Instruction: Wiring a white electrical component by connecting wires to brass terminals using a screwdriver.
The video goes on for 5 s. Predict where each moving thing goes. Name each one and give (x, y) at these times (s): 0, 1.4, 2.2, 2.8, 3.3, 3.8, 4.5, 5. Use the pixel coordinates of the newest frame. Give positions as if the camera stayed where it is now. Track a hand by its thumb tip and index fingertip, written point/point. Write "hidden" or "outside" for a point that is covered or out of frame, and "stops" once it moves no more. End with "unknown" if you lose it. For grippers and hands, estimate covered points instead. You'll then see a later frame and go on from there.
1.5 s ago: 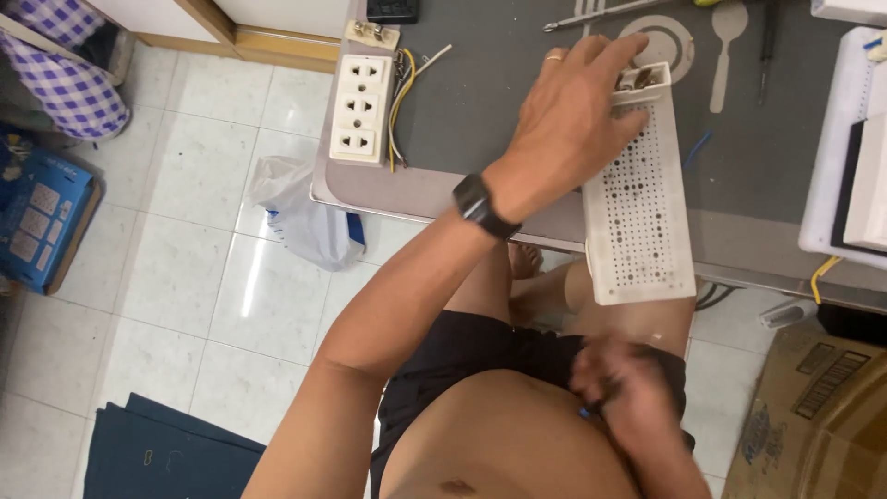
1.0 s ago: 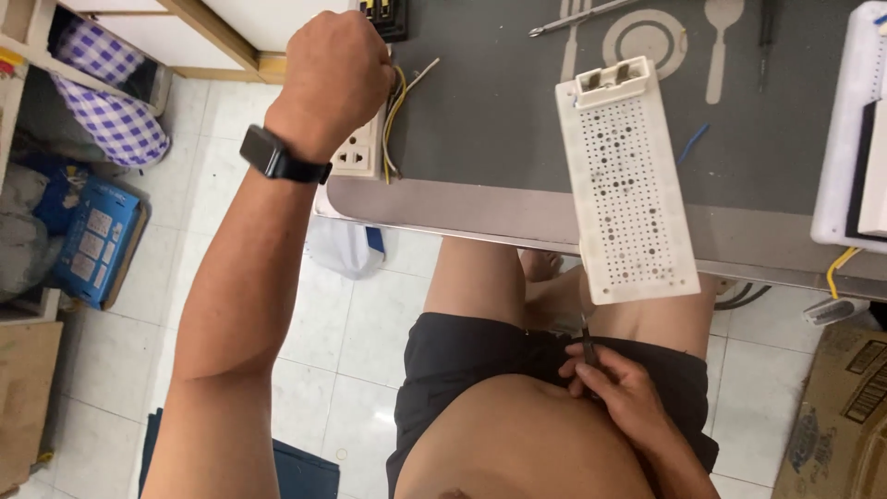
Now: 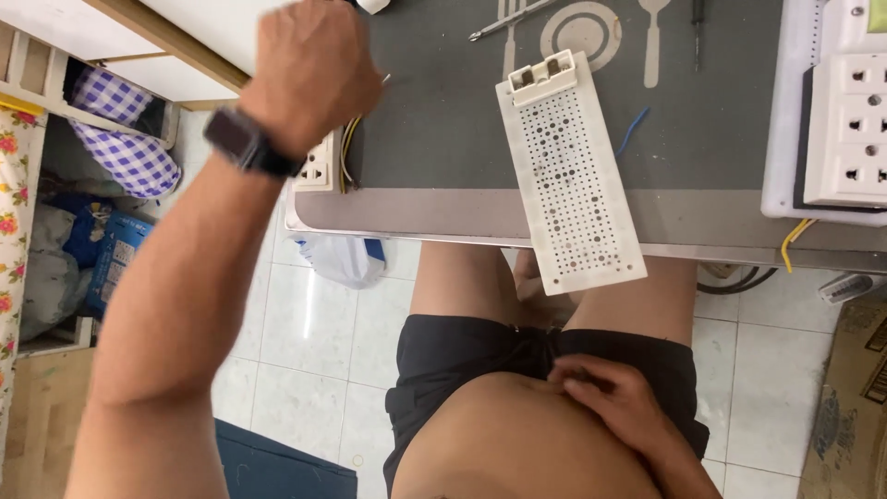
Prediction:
white perforated board with fuse holder: (570, 176) (577, 187) (579, 188) (582, 176) (586, 161) (584, 163) (589, 187) (586, 189)
black precision screwdriver with blue cap: hidden (650, 275) (664, 299) (535, 195) (517, 188) (518, 186) (647, 85) (632, 88)
left hand: (352, 73)/(346, 77) (540, 133)/(550, 85) (537, 105)/(544, 75) (532, 107)/(511, 97) (536, 105)/(517, 115) (536, 101)/(555, 103) (545, 108)/(552, 75) (542, 109)/(551, 83)
right hand: (570, 383)/(559, 365) (597, 288)/(582, 303) (664, 314)/(666, 296) (538, 203)/(537, 194) (521, 187)/(521, 187) (528, 185)/(529, 185) (660, 76)/(656, 71) (647, 80)/(646, 73)

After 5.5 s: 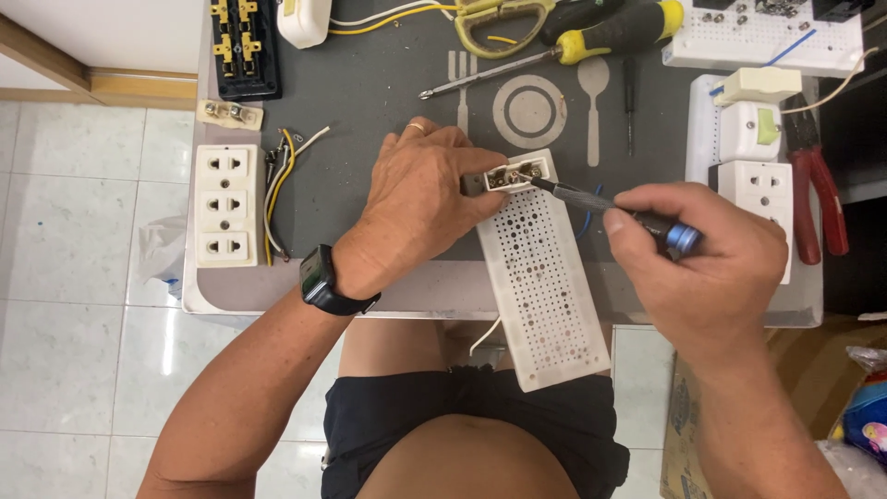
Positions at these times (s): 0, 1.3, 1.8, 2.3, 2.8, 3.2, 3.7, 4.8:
black precision screwdriver with blue cap: (610, 209) (583, 146) (568, 143) (542, 140) (547, 135) (549, 135) (550, 136) (547, 164)
right hand: (618, 206)/(622, 199) (567, 145)/(577, 157) (535, 158)/(562, 135) (553, 135)/(494, 106) (523, 152)/(499, 82) (540, 124)/(509, 107) (667, 121)/(654, 133) (542, 178)/(615, 142)

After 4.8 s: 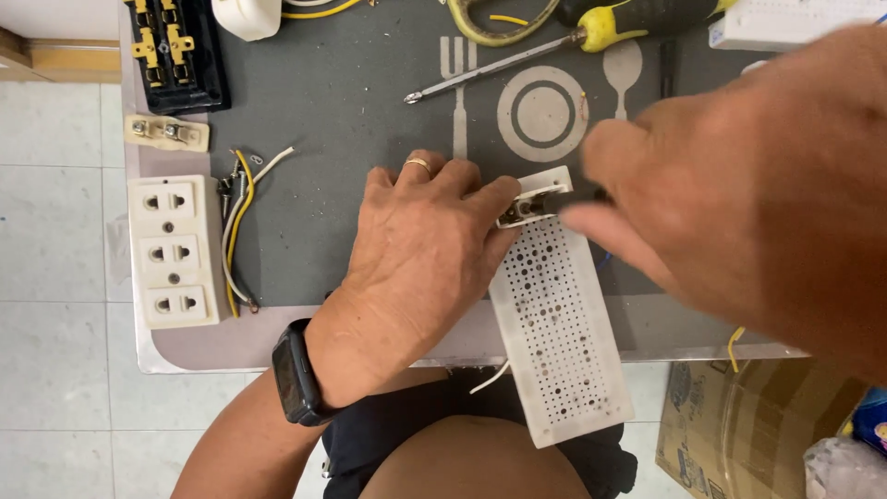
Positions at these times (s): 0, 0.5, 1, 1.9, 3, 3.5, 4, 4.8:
white perforated board with fuse holder: (554, 308) (555, 310) (558, 310) (565, 308) (559, 311) (558, 281) stops
black precision screwdriver with blue cap: (582, 198) (572, 202) (623, 172) (590, 185) (610, 144) (759, 204) (672, 234) (680, 245)
left hand: (516, 229)/(507, 194) (514, 231)/(507, 198) (506, 221)/(502, 212) (525, 226)/(512, 192) (516, 224)/(505, 202) (513, 169)/(535, 147) (161, 48)/(138, 18) (192, 237)/(109, 175)
right hand: (575, 215)/(673, 177) (594, 231)/(624, 182) (619, 200)/(644, 153) (588, 197)/(677, 166) (583, 154)/(647, 145) (821, 258)/(813, 196) (703, 277)/(708, 232) (703, 288)/(710, 247)

